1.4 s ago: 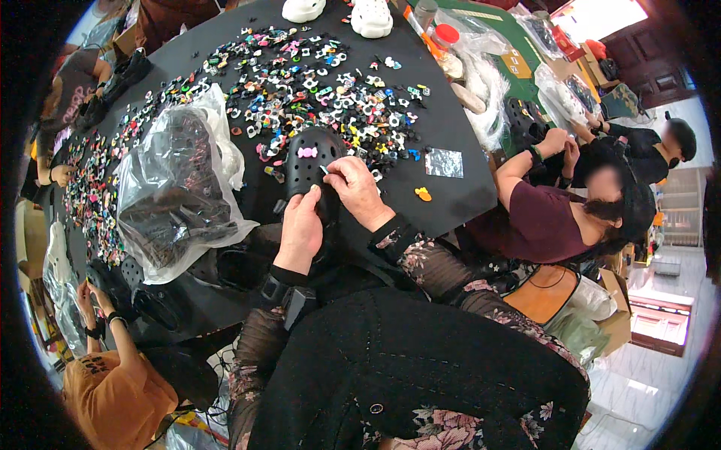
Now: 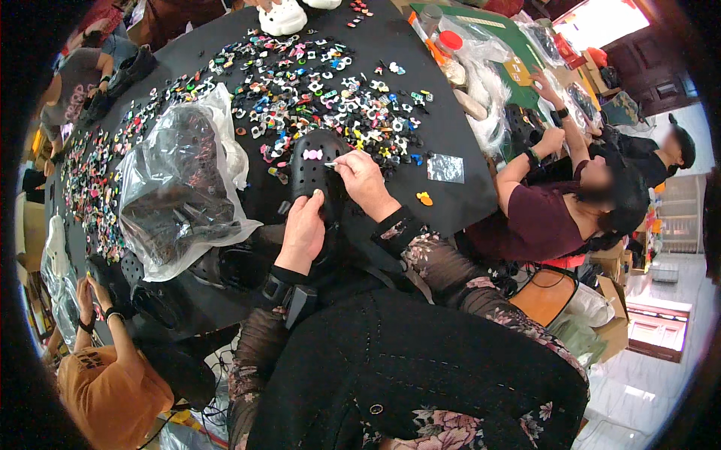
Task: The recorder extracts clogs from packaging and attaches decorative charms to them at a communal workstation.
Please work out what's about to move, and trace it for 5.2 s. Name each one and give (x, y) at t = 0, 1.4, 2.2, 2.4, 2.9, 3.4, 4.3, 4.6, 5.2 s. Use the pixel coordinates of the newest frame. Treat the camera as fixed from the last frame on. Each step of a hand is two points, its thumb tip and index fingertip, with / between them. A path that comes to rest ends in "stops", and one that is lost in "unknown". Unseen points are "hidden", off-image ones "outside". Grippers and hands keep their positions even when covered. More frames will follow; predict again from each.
light blue triangle charm: (330, 164) (326, 173) (320, 174) (325, 173) (312, 170) (303, 172) (310, 171) (323, 172) hidden
yellow star charm: hidden hidden hidden hidden hidden hidden (360, 140) (366, 154) (320, 168)
left hand: (320, 191)/(321, 190) (324, 197)/(325, 204) (321, 197)/(322, 207) (320, 198)/(321, 209) (298, 192)/(297, 200) (285, 195)/(288, 196) (293, 194)/(294, 197) (315, 197)/(316, 204) (324, 198)/(322, 209)
right hand: (338, 167)/(338, 163) (342, 190)/(332, 174) (331, 187)/(327, 180) (342, 178)/(328, 173) (367, 220)/(354, 217) (368, 205)/(359, 199) (365, 141)/(365, 137) (372, 157)/(374, 149) (325, 166)/(323, 160)

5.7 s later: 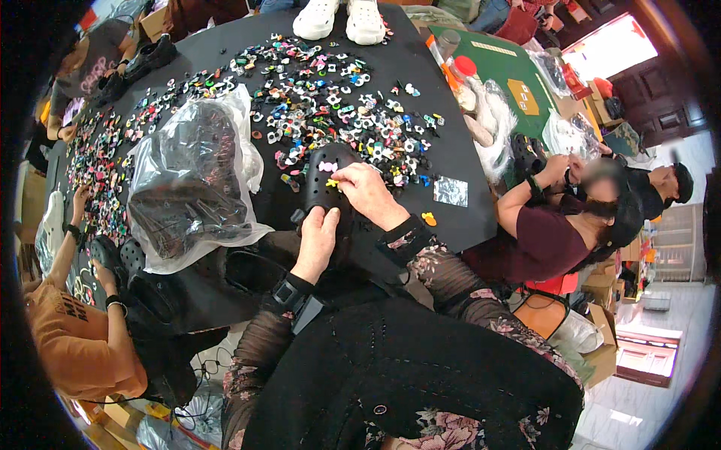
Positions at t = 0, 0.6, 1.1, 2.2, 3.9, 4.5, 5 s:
black clog with pink bow: (329, 199) (330, 199) (336, 204) (337, 205) (341, 208) (338, 206) (376, 199)
light blue triangle charm: hidden hidden hidden hidden (354, 192) (355, 193) (393, 177)
yellow star charm: (332, 183) (325, 174) (329, 181) (327, 183) (329, 182) (330, 183) (366, 173)
small clear plastic pouch: (297, 216) (297, 216) (297, 216) (297, 216) (309, 221) (315, 231) (282, 252)
left hand: (335, 209)/(332, 219) (337, 210)/(332, 221) (347, 215)/(338, 226) (348, 214)/(340, 224) (316, 235)/(320, 221) (312, 245)/(312, 227) (317, 253)/(324, 238)
right hand: (340, 182)/(336, 178) (333, 176)/(334, 172) (342, 178)/(338, 177) (344, 184)/(333, 180) (373, 231)/(376, 212) (344, 239)/(358, 205) (398, 217)/(402, 194)

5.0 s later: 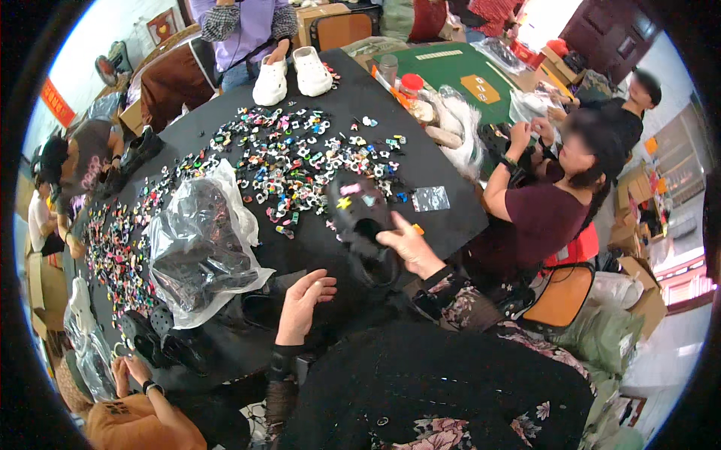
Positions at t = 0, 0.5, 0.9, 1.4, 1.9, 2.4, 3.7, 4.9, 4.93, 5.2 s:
black clog with pink bow: (363, 225) (431, 180) stops
yellow star charm: (344, 204) (423, 153) stops
plain black clog: (254, 310) (254, 310) (254, 310) (266, 310) (289, 299) (356, 272) (298, 243) stops
left hand: (318, 281)/(323, 269) (250, 333)/(253, 326) (258, 321)/(235, 319) (253, 315)/(227, 309) (277, 304)/(258, 294) (283, 265)/(272, 252) (327, 279)/(325, 271) (317, 274)/(312, 266) stops
right hand: (381, 233)/(383, 213) (455, 174)/(461, 168) (368, 221)/(365, 217) (312, 291)/(303, 275) (317, 289)/(300, 272) (395, 260)/(375, 246) (327, 179)/(321, 179) (351, 192)/(344, 185) (353, 193)/(345, 186) (359, 193)/(350, 195)

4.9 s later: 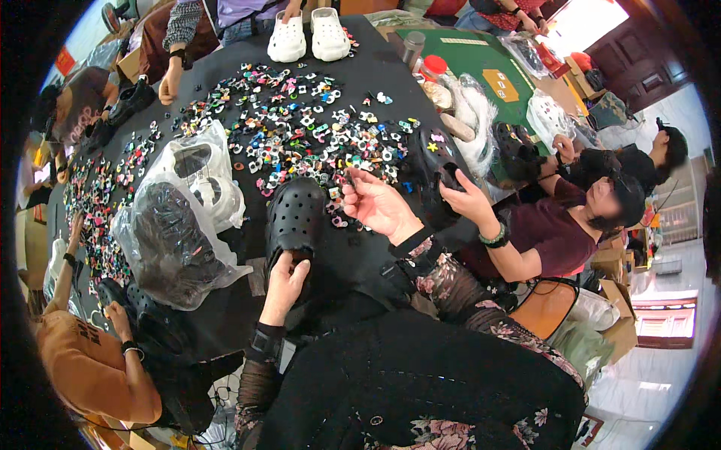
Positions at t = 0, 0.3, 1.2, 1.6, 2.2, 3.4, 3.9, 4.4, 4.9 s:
plain black clog: (295, 231) (294, 230) (291, 234) (292, 233) (300, 231) (288, 224) stops
small dark charm: (349, 178) (357, 182) (340, 207) (477, 184) hidden hidden (437, 198) hidden hidden
left hand: (306, 264)/(300, 252) (304, 262)/(298, 254) (296, 262)/(292, 266) (302, 260)/(296, 260) (307, 263)/(299, 266) (292, 258)/(287, 263) (289, 260)/(284, 261) stops
right hand: (357, 180)/(349, 170) (364, 181)/(353, 182) (341, 215)/(335, 208) (477, 187)/(476, 183) (410, 182)/(407, 181) (405, 225)/(402, 223) (440, 204)/(435, 204) (377, 238)/(377, 233) (384, 237)/(377, 230)

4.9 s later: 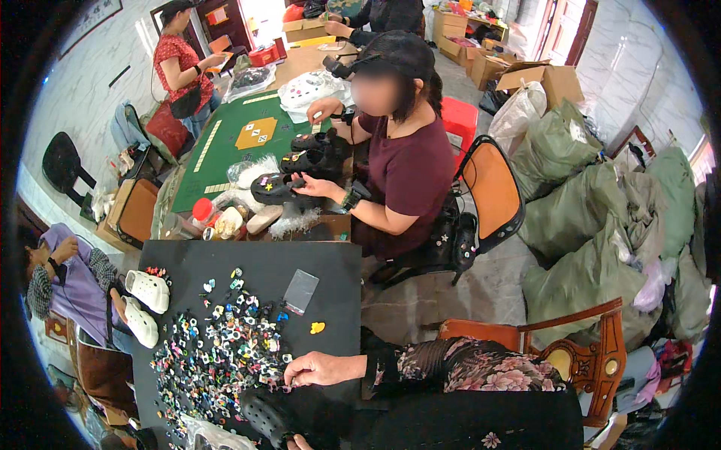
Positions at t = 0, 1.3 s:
right hand: (296, 383)/(288, 385) (309, 319)/(303, 316)

